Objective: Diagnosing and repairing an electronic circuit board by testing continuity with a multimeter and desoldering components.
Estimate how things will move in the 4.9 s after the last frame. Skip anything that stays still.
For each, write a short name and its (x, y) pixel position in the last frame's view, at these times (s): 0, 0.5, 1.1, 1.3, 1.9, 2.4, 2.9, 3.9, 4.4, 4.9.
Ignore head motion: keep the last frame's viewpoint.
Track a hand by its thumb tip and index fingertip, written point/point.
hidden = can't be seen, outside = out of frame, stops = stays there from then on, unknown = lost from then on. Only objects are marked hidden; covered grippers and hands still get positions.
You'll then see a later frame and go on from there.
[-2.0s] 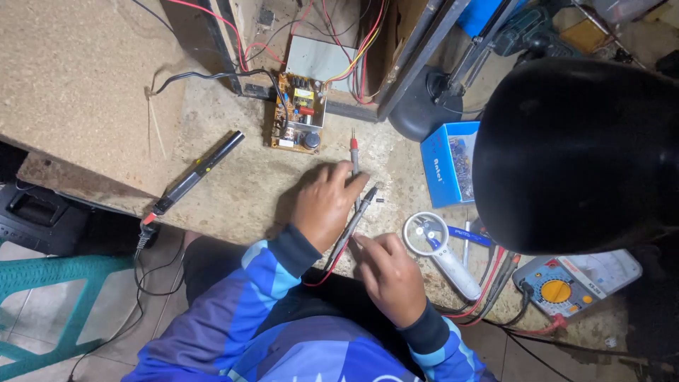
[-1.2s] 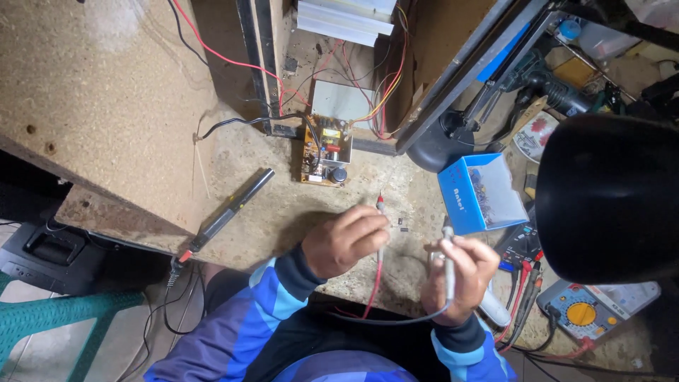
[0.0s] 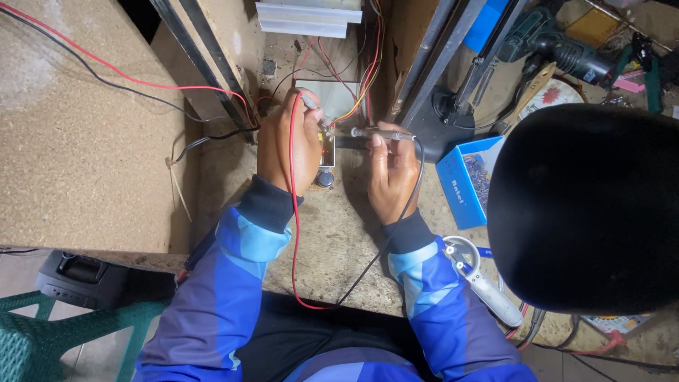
red-tipped multimeter probe: (315, 108) (317, 107) (318, 108) (315, 104) (316, 107) (303, 213) (376, 243) (367, 250) stops
black-tipped multimeter probe: (382, 134) (373, 132) (362, 123) (363, 116) (367, 119) (397, 133) (397, 217) (394, 239) stops
black power plug: hidden hidden hidden hidden hidden hidden hidden (182, 286) (271, 318) (270, 324)
left hand: (312, 111)/(316, 107) (314, 111)/(317, 107) (320, 110)/(316, 105) (317, 109)/(317, 103) (317, 109)/(315, 104) (306, 215)/(301, 211) (360, 258)/(380, 245) (183, 294)/(179, 287) (268, 326)/(264, 315) (272, 319)/(270, 311)
right hand: (383, 137)/(384, 122) (373, 135)/(376, 120) (358, 129)/(363, 122) (357, 123)/(366, 114) (363, 126)/(365, 118) (388, 137)/(393, 134) (411, 245)/(393, 227) (382, 280)/(383, 269) (317, 68)/(303, 35) outside

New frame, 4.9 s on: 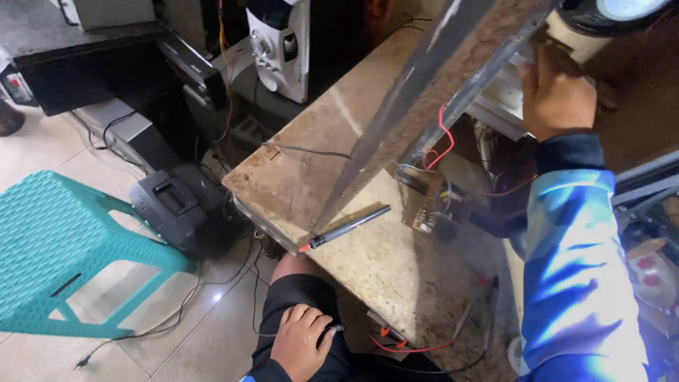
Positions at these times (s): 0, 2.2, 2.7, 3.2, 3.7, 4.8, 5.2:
circuit board: (433, 207) (433, 207) (433, 207) (433, 207) (443, 211) stops
black power plug: (329, 332) (300, 327) (297, 326) (311, 323) (325, 326) hidden hidden
left hand: (335, 328)/(331, 321) (299, 329)/(297, 323) (296, 329)/(295, 323) (310, 327)/(308, 319) (325, 330)/(323, 322) (402, 338)/(395, 329) (439, 258)/(430, 212)

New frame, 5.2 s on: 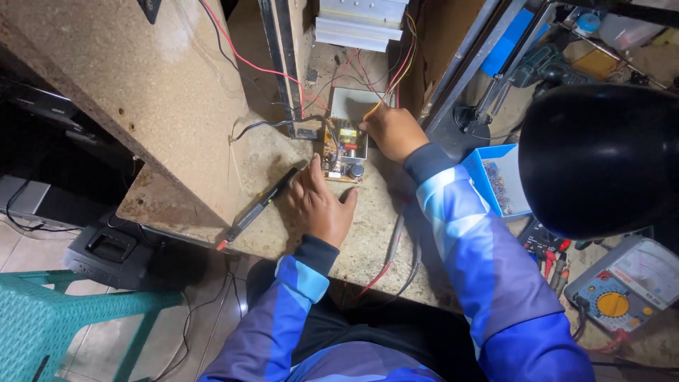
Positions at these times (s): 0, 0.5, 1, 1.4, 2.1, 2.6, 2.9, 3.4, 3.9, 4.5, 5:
circuit board: (344, 151) (346, 150) (346, 151) (347, 151) (361, 169) (348, 194) (344, 196) (348, 200) (368, 208) stops
black and yellow desoldering pump: (258, 207) (258, 207) (258, 207) (258, 207) (258, 207) (258, 207) (258, 207) (258, 207) (258, 207) (277, 188) (304, 224)
small red pump nozzle tip: (222, 245) (222, 245) (222, 245) (222, 245) (222, 245) (222, 245) (222, 245) (222, 245) (222, 245) (222, 246) (251, 254)
white connector with yellow and red wires: (365, 119) (366, 117) (370, 114) (372, 101) (366, 135) stops
left hand: (353, 195)/(315, 157) (357, 190)/(314, 152) (358, 188)/(314, 150) (358, 188)/(313, 151) (354, 218)/(302, 175) (342, 241)/(295, 197) (340, 237)/(293, 200) (340, 244)/(297, 207) (353, 260)/(328, 234) (284, 206)/(284, 189) (313, 231)/(315, 227)
right hand: (365, 125)/(368, 123) (365, 124)/(374, 124) (367, 122)/(373, 118) (366, 115)/(373, 107) (377, 166)/(374, 165) (367, 192)/(356, 200) (368, 195)/(359, 202) (384, 209)/(373, 205) (404, 218)/(401, 200) outside/(676, 342) outside

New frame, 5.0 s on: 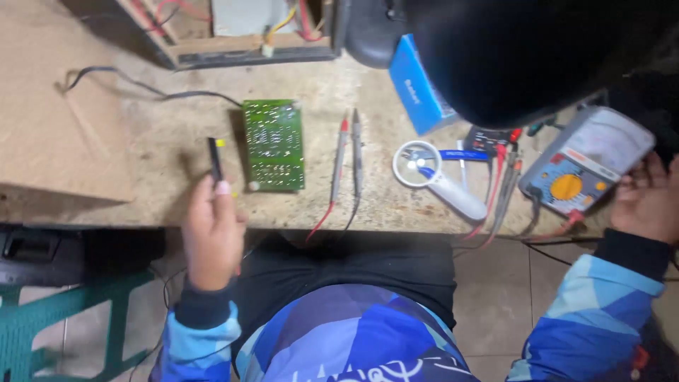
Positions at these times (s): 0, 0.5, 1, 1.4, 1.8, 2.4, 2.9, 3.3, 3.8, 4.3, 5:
black and yellow desoldering pump: (219, 178) (214, 197) (145, 187) (202, 188) (177, 182) (213, 141) (224, 135) (194, 152) (180, 150) (215, 136) (173, 162)
small red pump nozzle tip: (154, 229) (190, 232) (233, 235) (250, 224) (267, 213) (292, 178) (294, 178) (281, 181) (264, 186) (287, 178) hidden
left hand: (221, 186)/(227, 180) (231, 201)/(229, 183) (173, 199)/(181, 179) (183, 206)/(234, 205) (161, 175)/(207, 184) (232, 140)/(232, 130) (246, 134)/(248, 129) (173, 166)/(230, 164) (168, 149)/(212, 148) (234, 134)/(236, 127) (151, 156)/(198, 176)
right hand: (662, 169)/(661, 155) (647, 255)/(637, 245) (374, 241)/(376, 227) (367, 234)/(374, 221) (363, 230)/(368, 217) (363, 230)/(368, 215) (363, 231)/(367, 217) (361, 232)/(365, 218) (359, 233)/(363, 217) (359, 234)/(362, 218) (363, 235)/(368, 220)

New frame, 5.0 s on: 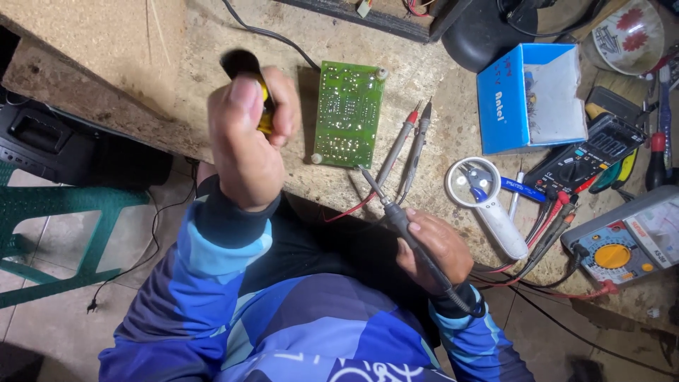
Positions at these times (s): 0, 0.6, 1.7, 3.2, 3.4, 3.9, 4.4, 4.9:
black and yellow desoldering pump: (260, 101) (242, 45) (196, 198) (91, 247) (89, 247) (100, 233) (94, 232) (102, 236)
small red pump nozzle tip: hidden hidden (298, 237) hidden hidden hidden hidden (191, 235)
left hand: (248, 86)/(276, 125) (250, 74)/(236, 47) (156, 197)/(211, 218) (82, 243)/(90, 241) (78, 243)/(86, 240) (77, 227)/(85, 224) (47, 219)/(65, 216) (56, 223)/(73, 218)
right hand: (401, 239)/(413, 226) outside outside (195, 232)/(185, 225) (198, 238)/(190, 233) (201, 226)/(190, 222) (185, 221)/(174, 212) (180, 240)/(192, 231)

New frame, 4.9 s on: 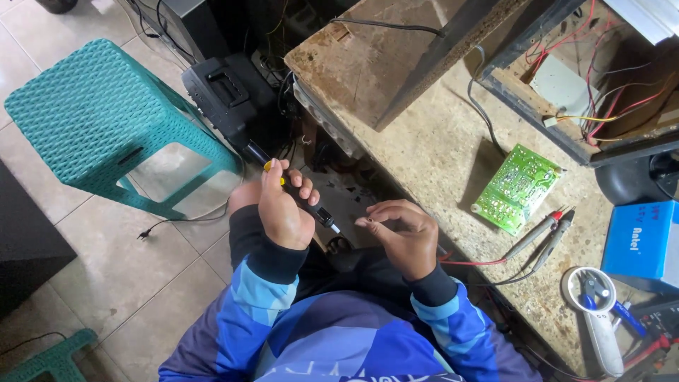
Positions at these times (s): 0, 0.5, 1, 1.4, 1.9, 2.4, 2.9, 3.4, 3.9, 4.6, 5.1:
circuit board: (517, 189) (517, 189) (517, 189) (517, 189) (517, 189) (517, 189) (517, 189) (517, 189) (517, 189) (524, 185) (521, 169)
black and yellow desoldering pump: (291, 188) (292, 192) (292, 188) (290, 191) (292, 195) (311, 200) (331, 205) (326, 194) (367, 202) (456, 135) (456, 135)
small red pump nozzle tip: (368, 220) (364, 218) (366, 219) (371, 218) (370, 220) (369, 200) (375, 205) (382, 232) (411, 251) (416, 172) (416, 172)
left hand: (271, 163)/(283, 166) (274, 170)/(283, 171) (274, 168)/(281, 171) (269, 167)/(279, 171) (274, 169)/(286, 172) (323, 178)/(322, 182) (359, 202)/(353, 196) (308, 172)/(321, 174) (357, 178)/(373, 182) (531, 212)/(528, 138) (550, 193)/(507, 127)
right hand: (358, 220)/(371, 217) (359, 224)/(361, 222) (354, 225)/(362, 226) (355, 223)/(370, 220) (363, 222)/(368, 215) (376, 205)/(372, 198) (388, 204)/(383, 198) (389, 241)/(393, 232) (426, 264)/(428, 259) (521, 255)/(532, 250) (526, 239)/(540, 232)

